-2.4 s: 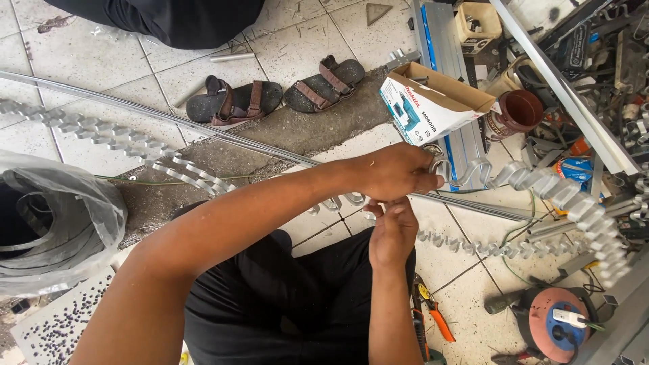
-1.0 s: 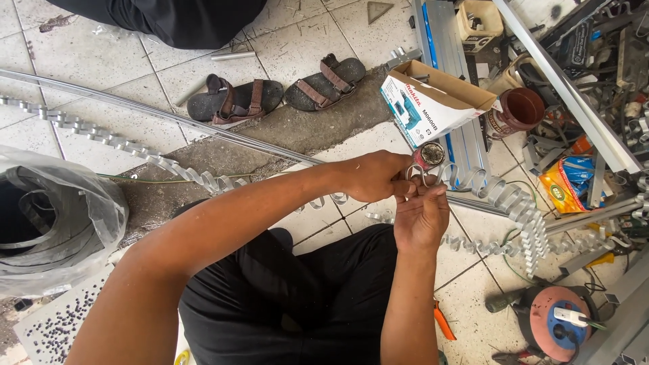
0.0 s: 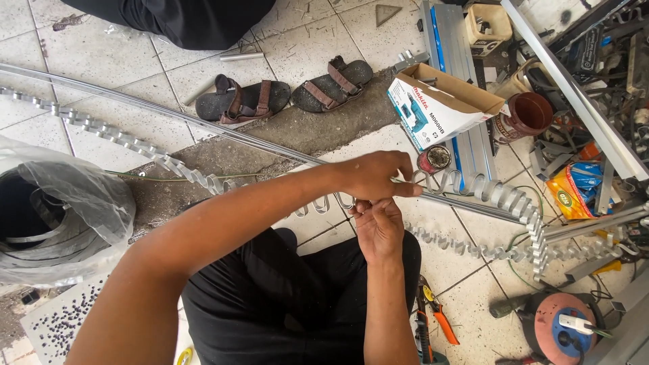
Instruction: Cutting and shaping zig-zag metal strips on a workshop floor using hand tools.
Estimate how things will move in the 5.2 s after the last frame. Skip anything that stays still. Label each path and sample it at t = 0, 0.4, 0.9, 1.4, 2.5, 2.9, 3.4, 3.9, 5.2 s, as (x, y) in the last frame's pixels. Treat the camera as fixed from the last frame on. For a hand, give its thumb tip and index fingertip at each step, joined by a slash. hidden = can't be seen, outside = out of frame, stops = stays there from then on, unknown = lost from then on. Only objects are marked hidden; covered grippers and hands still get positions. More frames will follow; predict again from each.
orange-handled tin snips: (430, 304) (430, 304) (430, 304) (430, 304) (430, 298) (449, 303) (452, 338) (340, 280) (338, 269)
long zig-zag metal strip: (365, 198) (346, 198) (346, 193) (339, 181) (320, 188) (308, 194) (318, 198) (317, 196) (315, 201)
left hand: (418, 192)/(404, 180) (353, 208)/(348, 192) (360, 207)/(356, 202) (349, 192)/(353, 184) (338, 199)/(336, 187) (337, 204)/(336, 190) (344, 204)/(342, 194) (343, 206)/(345, 197) (335, 212)/(342, 207)
right hand: (386, 201)/(374, 200) (390, 202)/(379, 206) (392, 200)/(387, 206) (419, 301)/(458, 298) (421, 318)/(443, 319) (461, 299)/(458, 296) (395, 346)/(399, 315) (317, 318)/(327, 286) (318, 293)/(332, 267)

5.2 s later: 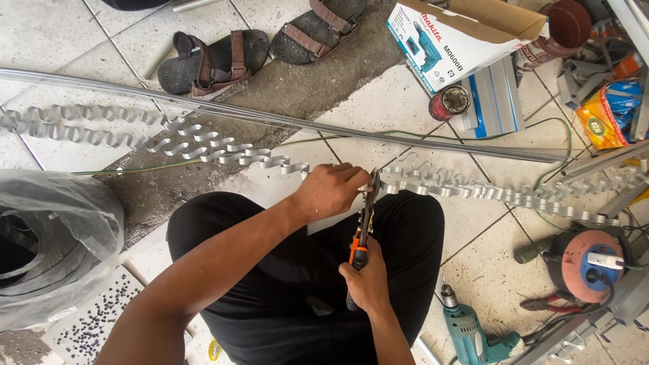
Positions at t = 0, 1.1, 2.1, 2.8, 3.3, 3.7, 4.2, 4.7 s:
orange-handled tin snips: (362, 238) (475, 289) (480, 262) stops
long zig-zag metal strip: (330, 175) (230, 149) (274, 154) (266, 148) (258, 141) (268, 136) (260, 137) (179, 188)
zig-zag metal strip piece: hidden (504, 203) (465, 197) (468, 205) (486, 190) (516, 178) (528, 195) (531, 206)
left hand: (353, 183)/(363, 178) (363, 171)/(360, 161) (376, 182)/(375, 173) (371, 179)/(371, 170) (367, 176)/(366, 168) (368, 175)/(366, 168) (383, 174)/(380, 160) (386, 166)/(391, 172)
right hand: (346, 267)/(355, 236) (435, 290)/(480, 276) (468, 193)/(473, 216) (469, 202)/(473, 212) (491, 193)/(491, 195) (528, 176)/(529, 176) (516, 173)/(524, 174) (396, 192)/(396, 178)

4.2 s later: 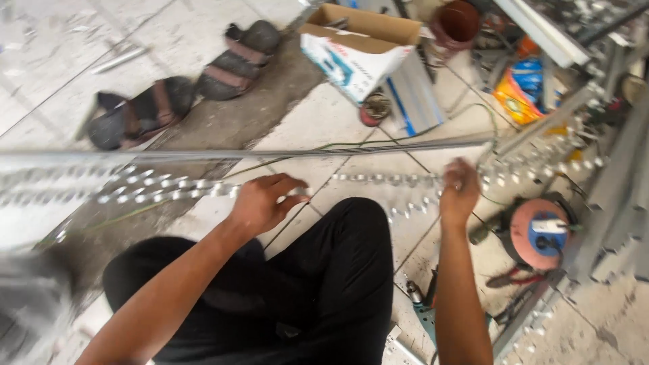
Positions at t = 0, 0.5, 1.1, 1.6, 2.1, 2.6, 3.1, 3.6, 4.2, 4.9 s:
long zig-zag metal strip: (172, 189) (70, 265) (93, 247) outside (0, 248) (54, 245) (64, 246) (65, 243) (67, 223) (95, 212)
left hand: (308, 198)/(304, 185) (273, 202)/(293, 202) (288, 231)/(290, 218) (227, 206)/(232, 187) (204, 221)/(206, 195) (180, 209)/(184, 193) (142, 217)/(148, 173) (138, 223)/(141, 209) (128, 202)/(129, 188) (121, 216)/(124, 205)
right hand: (450, 167)/(459, 165) (302, 220)/(295, 208) (338, 193)/(339, 188) (223, 198)/(224, 181) (226, 199)/(227, 188) (219, 187)/(216, 176) (175, 187)/(179, 192) (180, 178)/(177, 183) (157, 187)/(151, 188) (161, 182)/(158, 188)

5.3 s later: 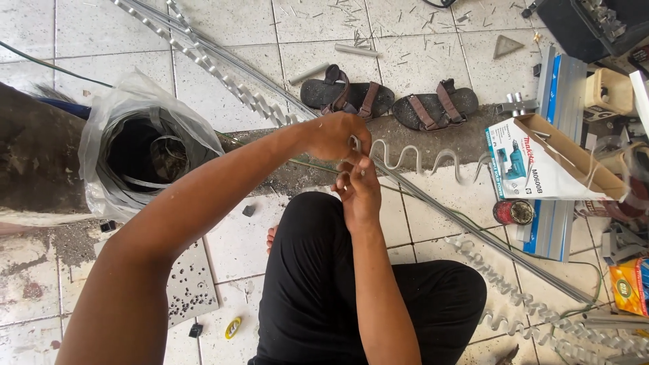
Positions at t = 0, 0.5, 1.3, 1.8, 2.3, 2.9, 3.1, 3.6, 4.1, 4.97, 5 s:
long zig-zag metal strip: (335, 147) (338, 137) (313, 85) (454, 246) (495, 248) (507, 253) (507, 261) (506, 271) (529, 264) (525, 271) (526, 271)
left hand: (368, 167)/(367, 158) (354, 154)/(357, 138) (287, 91)/(297, 89) (455, 269)/(459, 260) (509, 270)/(506, 261) (569, 266)/(552, 251) (565, 271)/(552, 255) (495, 285)/(483, 276) (533, 280)/(515, 280) (476, 279)/(469, 270) (477, 277)/(470, 269)
right hand: (363, 163)/(357, 156) (343, 150)/(338, 153) (329, 129)/(333, 120) (503, 282)/(511, 279) (543, 283)/(542, 275) (523, 275)/(512, 248) (514, 271)/(507, 264) (530, 286)/(524, 283) (505, 289)/(490, 269) (514, 281)/(501, 276) (515, 282)/(501, 277)

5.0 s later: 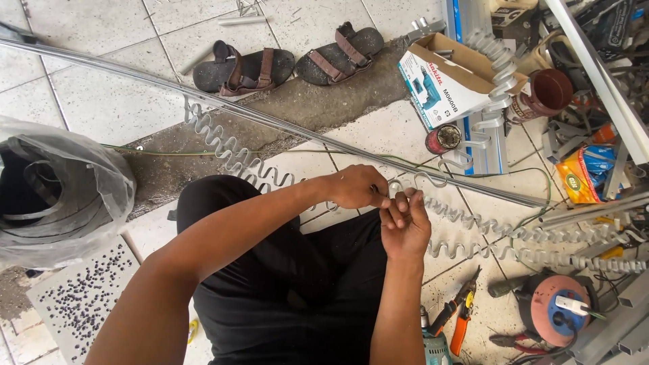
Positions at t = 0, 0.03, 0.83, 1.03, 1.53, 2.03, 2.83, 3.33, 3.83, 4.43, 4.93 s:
orange-handled tin snips: (460, 304) (460, 304) (460, 304) (460, 304) (460, 304) (460, 304) (460, 304) (460, 304) (460, 304) (473, 310) (396, 302)
long zig-zag metal strip: (431, 180) (431, 180) (418, 169) (418, 170) (420, 164) (422, 162) (418, 158) (424, 152) (392, 132) (422, 179) (416, 178)
left hand: (388, 203)/(387, 198) (389, 201)/(387, 196) (365, 204)/(357, 196) (364, 204)/(363, 203) (366, 199)/(363, 202) (373, 194)/(368, 193) (345, 208)/(343, 204) (366, 175)/(361, 167) (361, 158)/(352, 148) (370, 180)/(360, 172) (360, 171)/(353, 163)
right hand: (424, 194)/(411, 193) (425, 194)/(411, 193) (394, 197)/(386, 198) (397, 196)/(388, 196) (376, 204)/(363, 208) (350, 202)/(352, 206) (375, 195)/(368, 197) (409, 181)/(402, 173) (436, 298)/(480, 318) (452, 316)/(479, 332) (386, 345)/(385, 309)

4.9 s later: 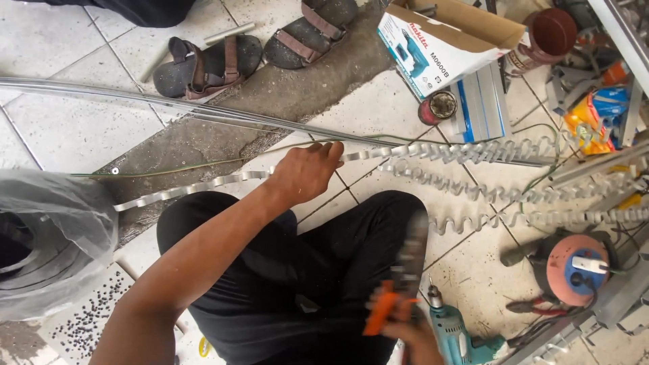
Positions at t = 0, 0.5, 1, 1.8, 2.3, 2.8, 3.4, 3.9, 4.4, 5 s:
orange-handled tin snips: (401, 284) (344, 240) (347, 229) (343, 228) (350, 215) (525, 288) (502, 304) stops
long zig-zag metal strip: (406, 152) (404, 156) (409, 161) (415, 162) (461, 148) (461, 148) (461, 148) (447, 147) (476, 178) (457, 186)
short zig-zag metal strip offcut: hidden hidden hidden hidden (245, 174) (196, 184) (195, 180) (216, 181) stops
left hand: (340, 162)/(331, 153) (329, 169)/(321, 159) (340, 172)/(334, 159) (338, 173)/(334, 164) (330, 169)/(324, 160) (284, 186)/(282, 185) (285, 180)/(275, 160) (322, 209)/(312, 194) (330, 209)/(322, 194) (332, 206)/(323, 193)
right hand: (396, 329)/(391, 291) (333, 276)/(332, 245) (336, 262)/(337, 231) (330, 256)/(328, 236) (331, 244)/(339, 233) (488, 288)/(520, 313) (472, 241)/(496, 248) (442, 144)/(444, 143) (477, 196)/(483, 192) (467, 180)/(493, 204)

